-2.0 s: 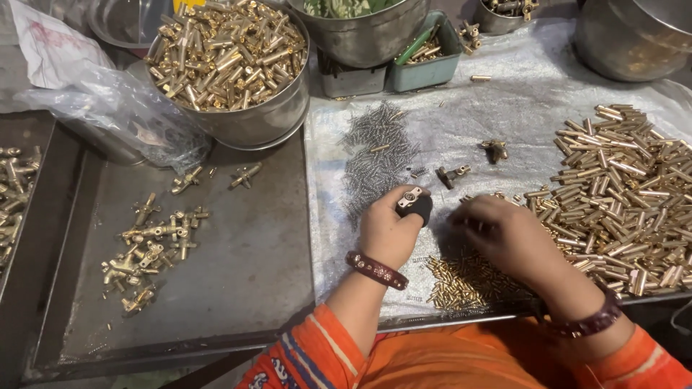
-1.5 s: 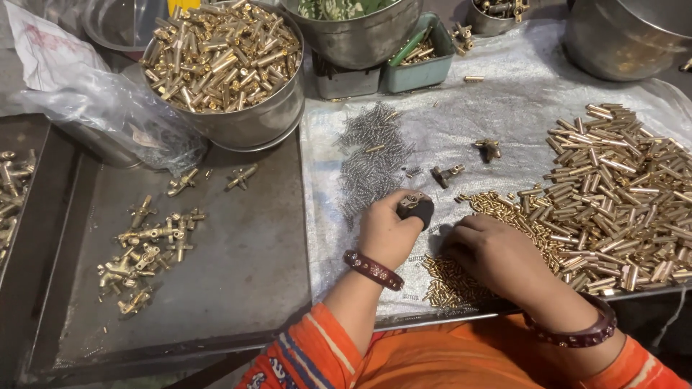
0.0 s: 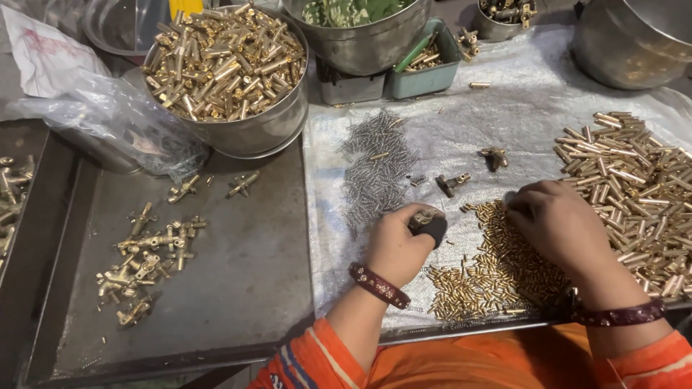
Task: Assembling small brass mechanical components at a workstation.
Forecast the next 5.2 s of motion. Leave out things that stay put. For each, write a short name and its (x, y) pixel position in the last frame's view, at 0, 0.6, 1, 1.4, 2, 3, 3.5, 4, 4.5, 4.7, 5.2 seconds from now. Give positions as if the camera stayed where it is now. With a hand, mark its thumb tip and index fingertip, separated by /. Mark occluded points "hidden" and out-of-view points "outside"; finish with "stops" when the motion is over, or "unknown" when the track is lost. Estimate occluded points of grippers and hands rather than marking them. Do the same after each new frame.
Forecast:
brass valve body with flange: (423, 217) (446, 235) (451, 255) (427, 234) (423, 235) hidden hidden hidden hidden hidden hidden
brass valve body with flange: (451, 183) (451, 183) (451, 183) (451, 183) (451, 183) (460, 186) (385, 195) (397, 198) (431, 219) stops
left hand: (432, 227)/(436, 215) (444, 256)/(459, 238) (453, 239)/(458, 249) (432, 215)/(442, 231) (421, 204)/(427, 235) (422, 207)/(436, 225) (410, 202)/(413, 198) (406, 209)/(413, 193) (432, 235)/(443, 217) (433, 239)/(442, 220) (443, 233)/(455, 233)
right hand: (508, 213)/(513, 200) (476, 218)/(472, 207) (470, 239)/(464, 217) (457, 246)/(457, 233) (449, 235)/(449, 221) (462, 190)/(461, 174) (453, 231)/(446, 219) (432, 245)/(422, 229) (457, 224)/(450, 209) (463, 222)/(451, 214) (478, 222)/(468, 210)

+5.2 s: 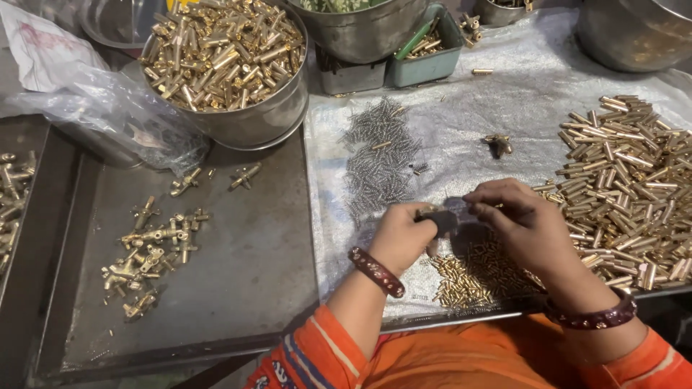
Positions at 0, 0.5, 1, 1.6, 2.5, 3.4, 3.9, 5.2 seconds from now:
brass valve body with flange: (435, 211) (441, 231) (434, 206) (430, 212) (437, 210) (421, 244) (399, 254) (407, 273)
dark brass valve body: (497, 144) (497, 144) (497, 144) (497, 144) (497, 144) (497, 144) (497, 144) (494, 159)
left hand: (444, 223)/(455, 223) (442, 245)/(447, 230) (447, 217)/(447, 205) (442, 225)/(448, 210) (441, 228)/(454, 208) (426, 218)/(437, 237) (390, 219)/(414, 256) (415, 235)/(419, 265)
right hand: (478, 212)/(468, 200) (457, 235)/(458, 222) (532, 196)/(534, 179) (524, 199)/(532, 187) (488, 191)/(480, 177) (509, 203)/(502, 188) (469, 200)/(458, 188) (465, 174)/(475, 157)

